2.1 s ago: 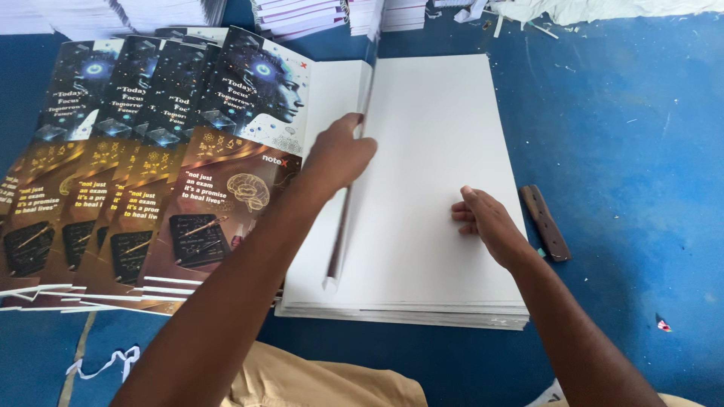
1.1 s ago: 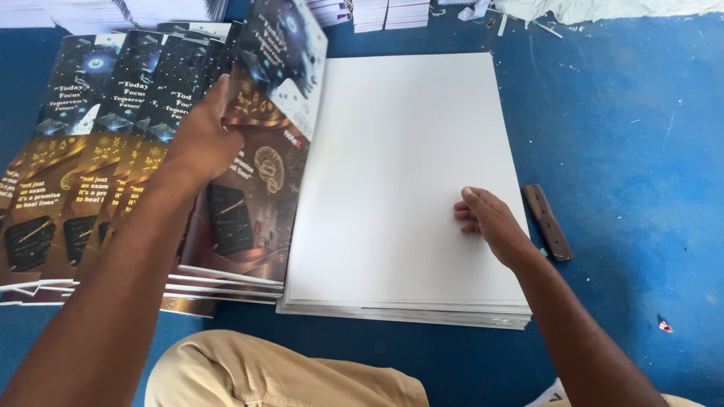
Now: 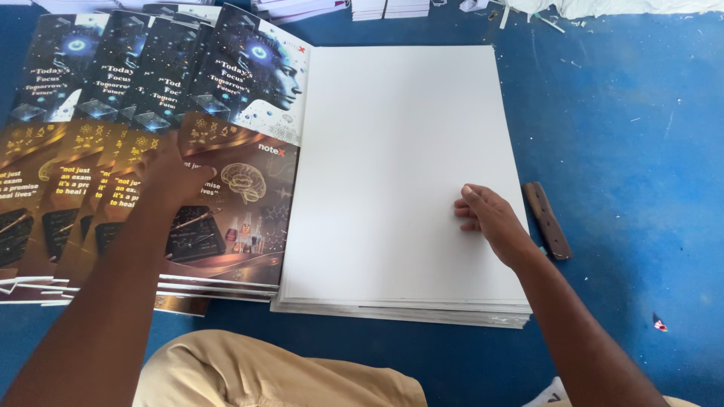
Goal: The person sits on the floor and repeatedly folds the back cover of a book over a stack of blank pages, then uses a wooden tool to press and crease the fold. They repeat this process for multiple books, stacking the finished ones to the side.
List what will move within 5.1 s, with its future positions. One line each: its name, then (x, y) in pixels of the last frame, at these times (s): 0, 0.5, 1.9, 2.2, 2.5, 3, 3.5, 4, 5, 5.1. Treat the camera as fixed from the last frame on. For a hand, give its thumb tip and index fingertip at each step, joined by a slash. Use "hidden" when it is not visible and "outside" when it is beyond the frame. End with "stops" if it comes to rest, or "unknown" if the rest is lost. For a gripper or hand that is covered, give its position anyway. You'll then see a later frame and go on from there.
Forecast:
folded noteX notebook: (235, 149) (233, 149) (218, 147) (186, 130) (138, 127) (96, 130) (66, 133) (58, 136) (74, 134) (66, 133)
bunch of folded noteX notebooks: (215, 288) (215, 288) (195, 287) (150, 281) (100, 285) (71, 292) (59, 291) (54, 285) (127, 160) (127, 160)
left hand: (213, 175)/(177, 134) (209, 176)/(186, 177) (200, 166)/(189, 141) (164, 153)/(132, 142) (114, 144)/(81, 137) (86, 140)/(72, 127) (73, 162)/(49, 150) (76, 170)/(44, 155) (154, 170)/(95, 127) (142, 175)/(84, 127)
right hand: (468, 188)/(462, 191) (466, 190)/(462, 190) (456, 198)/(462, 190) (455, 198)/(463, 189) (456, 200)/(464, 188) (454, 202)/(464, 189) (453, 202)/(465, 189) (457, 203)/(471, 189) stops

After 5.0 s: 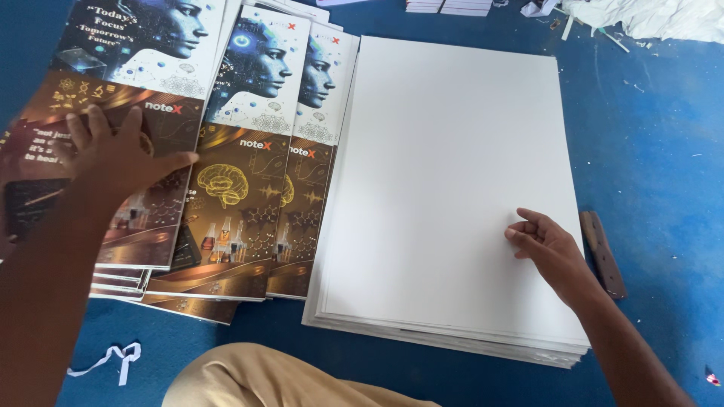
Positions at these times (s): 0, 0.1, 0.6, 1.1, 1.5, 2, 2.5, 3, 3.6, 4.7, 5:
folded noteX notebook: (113, 113) (104, 111) (95, 119) (95, 120) (91, 120) (93, 119) (98, 114) stops
white sheets with printed cover: (456, 181) (456, 181) (456, 181) (456, 181) (456, 181) (456, 181) (456, 181) (456, 181) (456, 181) (468, 184) (481, 186)
left hand: (191, 159)/(131, 105) (179, 163)/(120, 104) (164, 174)/(107, 120) (163, 175)/(109, 125) (162, 174)/(111, 122) (169, 173)/(111, 116) (197, 126)/(187, 116) (289, 144)/(280, 153) (362, 211)/(341, 188) (369, 218)/(343, 194) (367, 216)/(343, 192)
right hand: (511, 233)/(521, 214) (511, 232)/(522, 213) (510, 232)/(521, 213) (513, 234)/(523, 214) (511, 234)/(522, 216) (505, 234)/(516, 215) (504, 234)/(515, 216) (506, 234)/(515, 215) (517, 245)/(516, 228) (548, 239)/(574, 246) (581, 223)/(597, 225)

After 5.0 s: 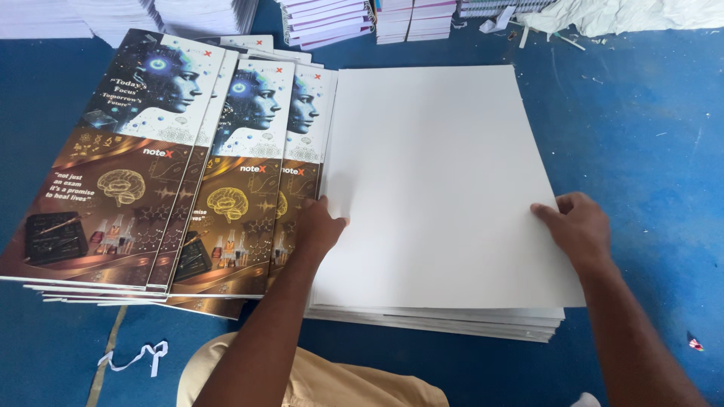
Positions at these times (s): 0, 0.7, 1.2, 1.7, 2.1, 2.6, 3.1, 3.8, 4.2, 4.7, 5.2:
white sheets with printed cover: (439, 183) (438, 183) (443, 183) (458, 187) (471, 187) (479, 186) (477, 186) (474, 188) (478, 189) (472, 179) (457, 171)
left hand: (347, 221)/(325, 202) (330, 205)/(315, 199) (334, 204)/(327, 195) (347, 204)/(339, 193) (357, 203)/(351, 193) (370, 202)/(363, 191) (373, 204)/(371, 195) (380, 205)/(378, 196) (383, 200)/(385, 198) (389, 205)/(392, 202) (412, 172)/(405, 195)
right hand: (534, 208)/(555, 209) (544, 205)/(545, 208) (554, 203)/(561, 195) (568, 200)/(574, 191) (585, 197)/(586, 186) (577, 184)/(585, 167) (537, 179)/(551, 161) (501, 173)/(500, 156) (482, 190)/(476, 166) (451, 197)/(445, 175) (428, 204)/(422, 180)

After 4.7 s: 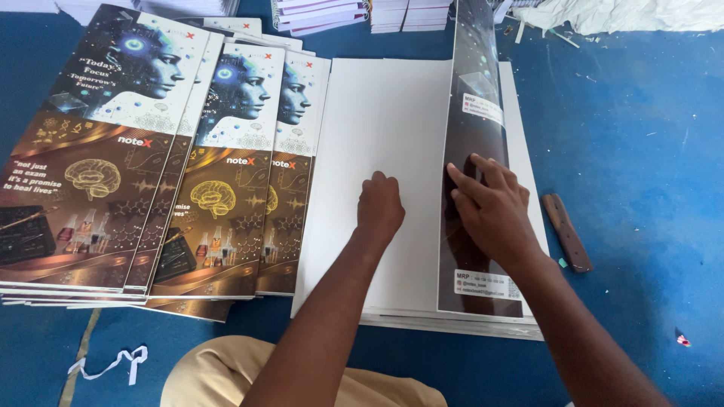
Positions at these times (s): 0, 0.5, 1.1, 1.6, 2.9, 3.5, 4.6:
white sheets with printed cover: (475, 175) (459, 168) (445, 166) (444, 166) (435, 166) stops
left hand: (387, 202)/(390, 199) (414, 168)/(404, 192) (409, 180)/(403, 188) (405, 179)/(397, 190) (390, 186)/(368, 173) (385, 183)/(365, 169) (383, 186)/(369, 168)
right hand: (458, 195)/(451, 171) (433, 201)/(426, 177) (417, 203)/(424, 168) (459, 157)/(473, 130) (434, 169)/(457, 130) (430, 171)/(452, 133) (430, 174)/(452, 137)

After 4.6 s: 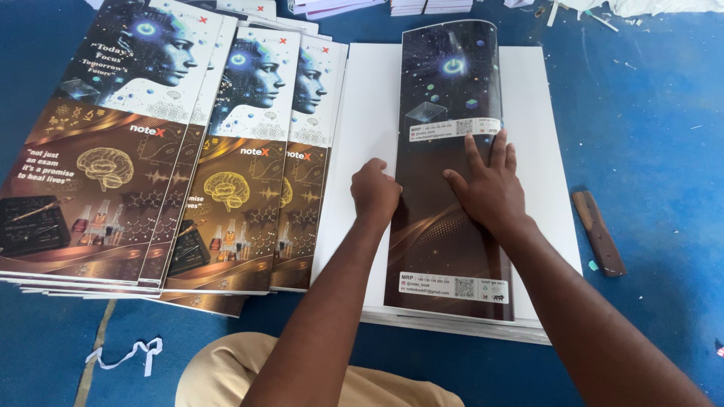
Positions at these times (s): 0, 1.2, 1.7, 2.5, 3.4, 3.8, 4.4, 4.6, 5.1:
wooden creasing tool: (598, 233) (598, 233) (598, 233) (598, 233) (598, 233) (599, 229) (562, 176) (526, 179) (514, 210)
left hand: (396, 185)/(383, 166) (437, 214)/(425, 177) (436, 223)/(439, 152) (444, 231)/(437, 155) stops
right hand: (445, 174)/(470, 135) (449, 177)/(471, 146) (448, 178)/(480, 145) (465, 178)/(490, 146) (568, 189)/(574, 182) (580, 227)/(600, 226) (555, 184)/(547, 166) (518, 192)/(503, 169) (504, 218)/(491, 195)

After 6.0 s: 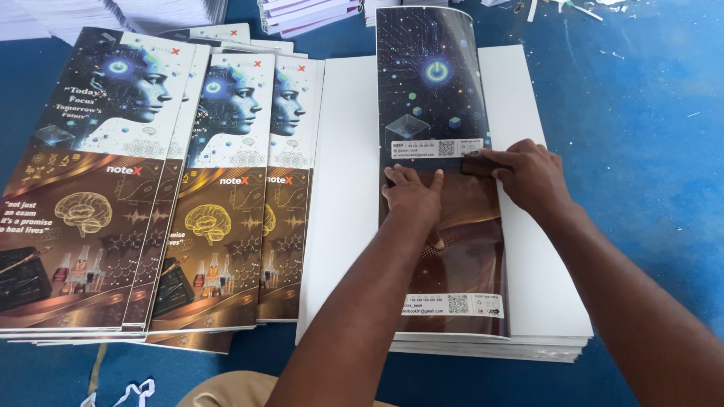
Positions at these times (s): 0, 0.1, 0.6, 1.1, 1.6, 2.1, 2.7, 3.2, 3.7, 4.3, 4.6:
wooden creasing tool: (496, 167) (495, 164) (494, 147) (490, 128) (489, 109) (487, 92) (484, 70) (482, 57) (481, 44) (477, 40) (476, 50)
right hand: (497, 171)/(486, 152) (497, 169)/(486, 150) (494, 155)/(486, 136) (491, 139)/(486, 120) (489, 124)/(487, 104) (488, 111)/(487, 92) (486, 93)/(488, 75) (486, 82)/(488, 65) (488, 70)/(490, 52) (486, 65)/(490, 49) (486, 76)/(488, 57)

